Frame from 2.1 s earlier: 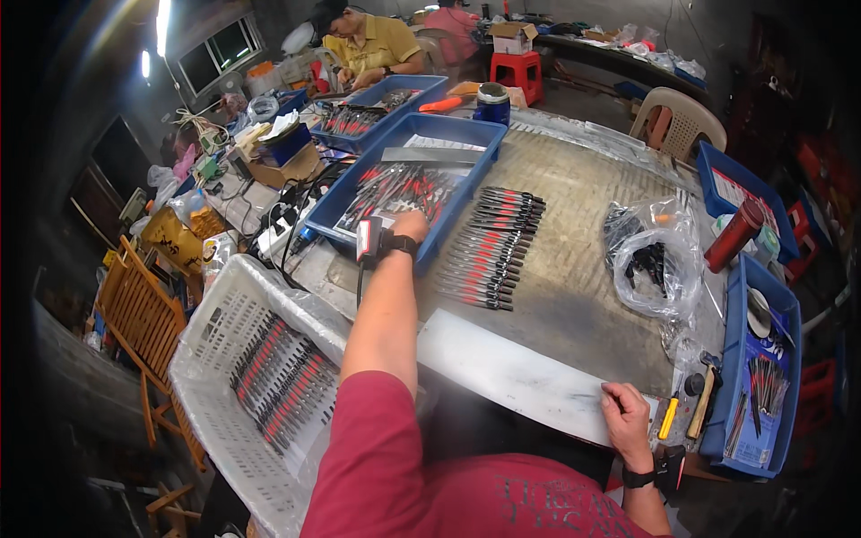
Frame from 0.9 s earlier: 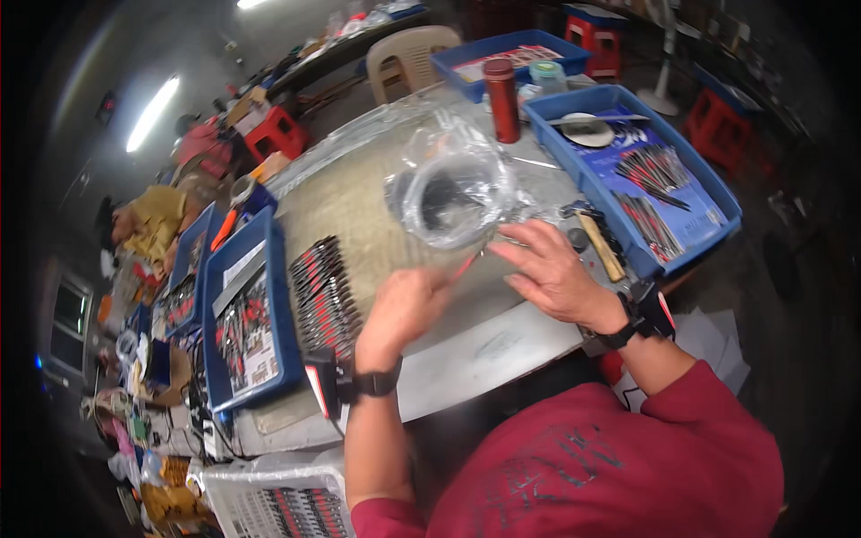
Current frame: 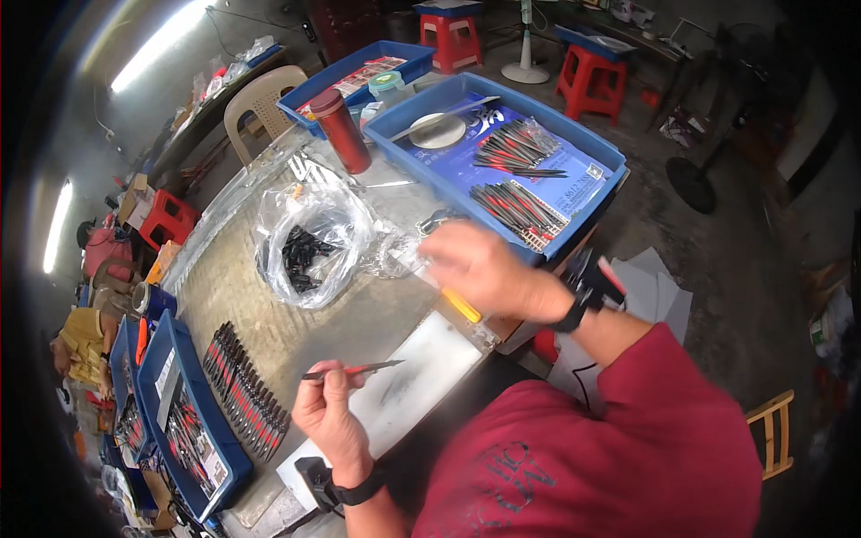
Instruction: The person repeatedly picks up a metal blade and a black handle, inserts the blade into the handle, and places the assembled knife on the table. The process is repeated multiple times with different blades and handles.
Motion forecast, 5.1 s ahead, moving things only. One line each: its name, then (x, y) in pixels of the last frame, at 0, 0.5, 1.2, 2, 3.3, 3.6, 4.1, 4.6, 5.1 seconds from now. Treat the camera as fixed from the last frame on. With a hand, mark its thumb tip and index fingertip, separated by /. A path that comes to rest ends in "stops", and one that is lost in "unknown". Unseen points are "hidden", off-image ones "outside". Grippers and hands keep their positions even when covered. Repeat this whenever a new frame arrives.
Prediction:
metal blade with red grip: (352, 370) (359, 379) (372, 385) (403, 386) (402, 390) (403, 390) (404, 390) (402, 391) (396, 394)
second metal blade with red grip: hidden hidden (536, 200) (435, 308) (405, 386) (407, 387) (407, 388) (406, 389) (400, 393)
left hand: (333, 368)/(335, 362) (345, 375)/(346, 371) (361, 381)/(362, 379) (396, 381)/(400, 382) (393, 383)/(402, 386) (393, 382)/(403, 390) (394, 378)/(403, 384) (386, 376)/(396, 379) unknown
right hand: (436, 272)/(431, 256) (546, 195)/(545, 194) (537, 204)/(542, 206) (431, 315)/(438, 310) (410, 391)/(407, 391) (410, 391)/(410, 389) (406, 392)/(405, 396) (399, 391)/(402, 395) (388, 392)/(396, 398)

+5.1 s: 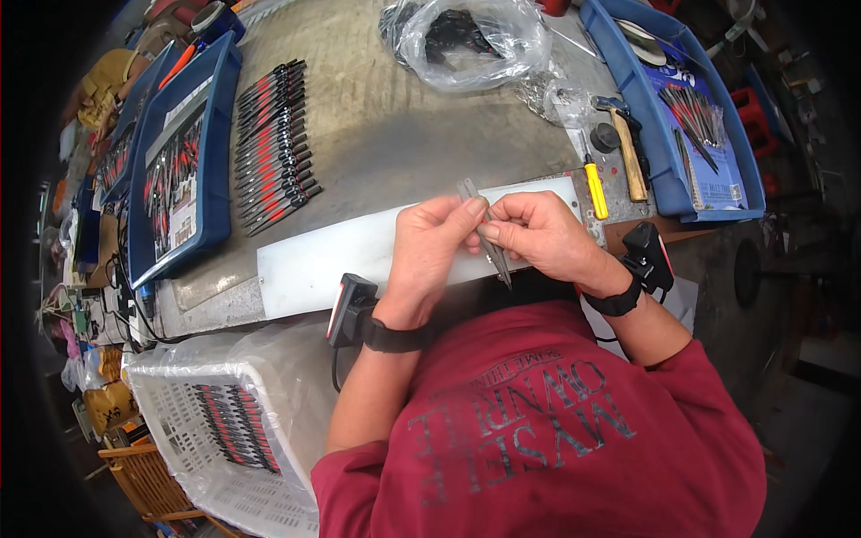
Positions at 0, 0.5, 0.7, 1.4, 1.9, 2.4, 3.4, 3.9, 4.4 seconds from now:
metal blade with red grip: (484, 233) (481, 241) (487, 245) (485, 203) (460, 199) (464, 205) (472, 221) (478, 233) (483, 245)
second metal blade with red grip: (490, 234) (484, 242) (489, 245) (488, 205) (465, 200) (468, 208) (475, 224) (480, 236) (485, 246)
small black handle: hidden hidden hidden hidden hidden hidden (515, 202) (512, 223) (503, 239)
right hand: (479, 225)/(478, 237) (504, 204)/(503, 203) (501, 225)/(504, 215) (498, 182)/(504, 190) (496, 72)/(496, 68) (446, 64)/(453, 61) (514, 218)/(509, 193) (517, 237)/(506, 215) (514, 249)/(505, 226)

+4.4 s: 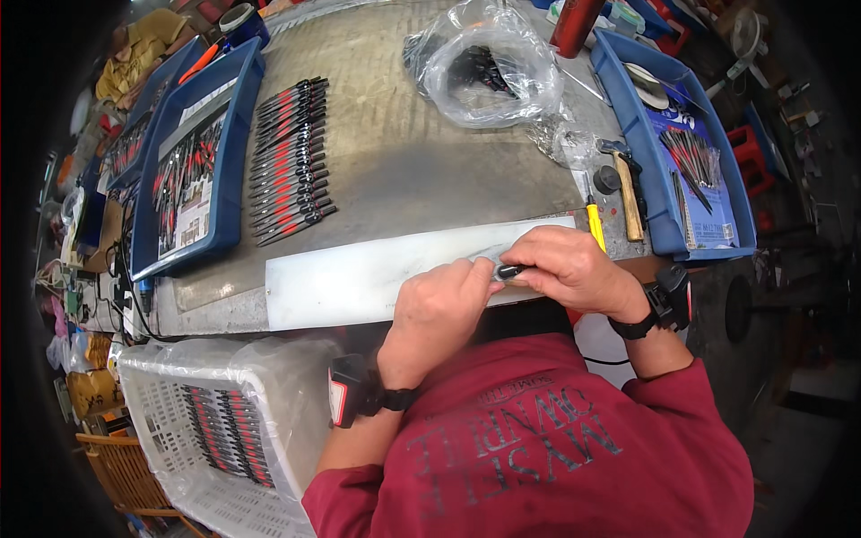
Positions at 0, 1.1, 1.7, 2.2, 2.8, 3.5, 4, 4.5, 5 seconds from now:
metal blade with red grip: (490, 276) hidden hidden hidden hidden (485, 257) stops
second metal blade with red grip: (491, 277) hidden hidden hidden hidden (486, 259) stops
small black handle: (509, 272) (509, 272) (508, 276) (508, 270) (505, 262) (504, 252) stops
left hand: (495, 285)/(480, 277) (501, 285)/(487, 273) (500, 289)/(486, 281) (498, 282)/(486, 276) (496, 277)/(482, 273) (486, 268)/(476, 260) stops

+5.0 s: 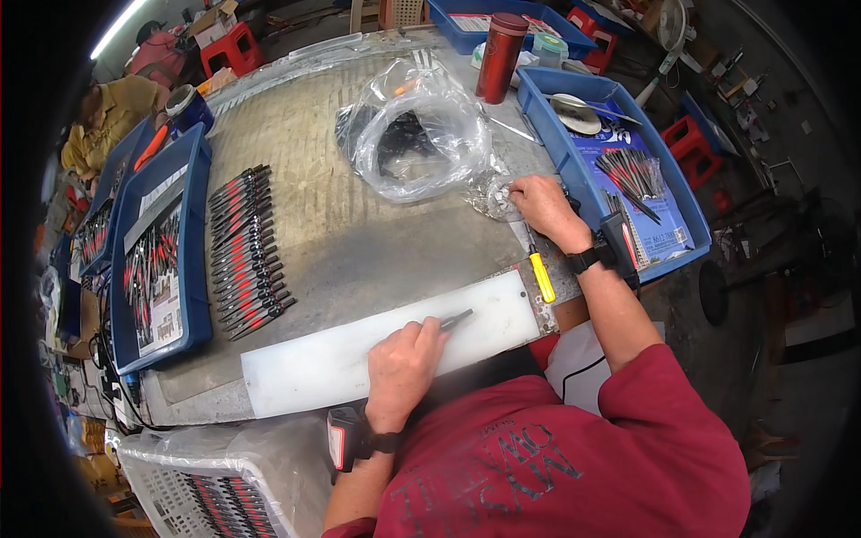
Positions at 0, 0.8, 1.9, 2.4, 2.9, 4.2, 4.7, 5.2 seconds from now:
right hand: (511, 195)/(511, 191) (511, 194)/(513, 195) (514, 192)/(506, 189) (509, 191)/(512, 191) (518, 189)/(516, 186) (459, 310)/(467, 304) (518, 192)/(519, 188) (516, 200)/(520, 200)

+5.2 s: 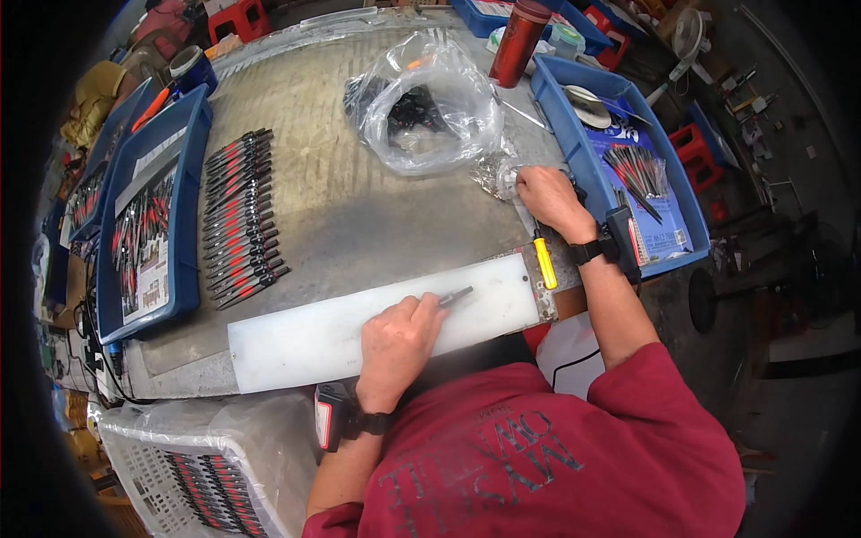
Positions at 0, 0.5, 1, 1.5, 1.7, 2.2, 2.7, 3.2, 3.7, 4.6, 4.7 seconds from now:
small black handle: (456, 296) (457, 295) (452, 298) (450, 299) (451, 298) (448, 295) (444, 292) (436, 276) (431, 276) (442, 281) (443, 282)
left hand: (440, 315)/(430, 309) (441, 315)/(431, 306) (444, 313)/(431, 310) (448, 314)/(430, 315) (449, 313)/(431, 314) (445, 311)/(428, 312) (442, 303)/(429, 298) (433, 286)/(417, 283) (430, 289)/(410, 292) (433, 281)/(416, 292) (434, 281)/(416, 293)
right hand: (521, 184)/(526, 185) (527, 180)/(529, 182) (471, 287)/(474, 282) (465, 297)/(470, 291) (464, 294)/(469, 290) (465, 300)/(468, 295) (449, 289)/(451, 284) (441, 266)/(443, 275) (435, 269)/(436, 272) (452, 278)/(443, 275) (452, 280)/(443, 276)

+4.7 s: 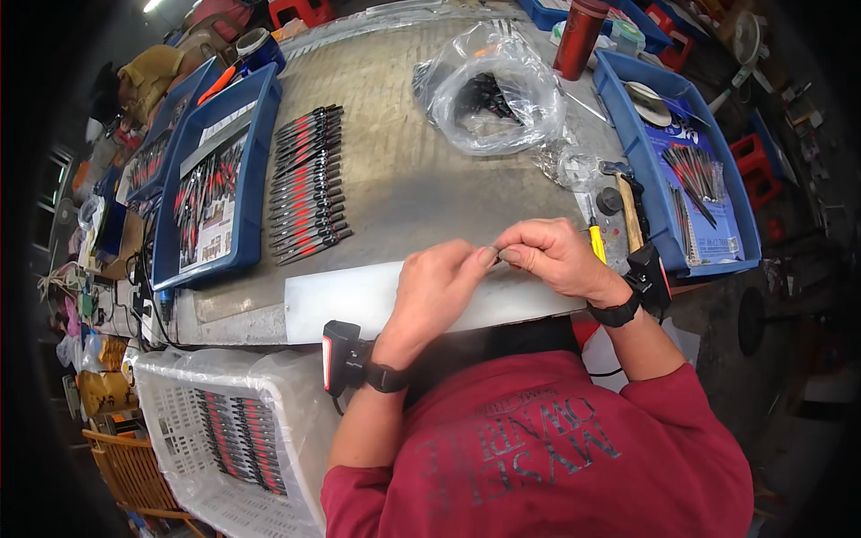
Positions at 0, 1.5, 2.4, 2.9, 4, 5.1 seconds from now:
small black handle: (498, 256) (483, 230) hidden hidden hidden hidden
left hand: (489, 253)/(472, 265) (458, 230)/(439, 235) (318, 165)/(310, 163) (322, 164)/(318, 154) (250, 196)/(243, 200) (250, 202)/(247, 204)
right hand: (507, 254)/(498, 250) (493, 249)/(488, 226) (508, 250)/(501, 239) stops

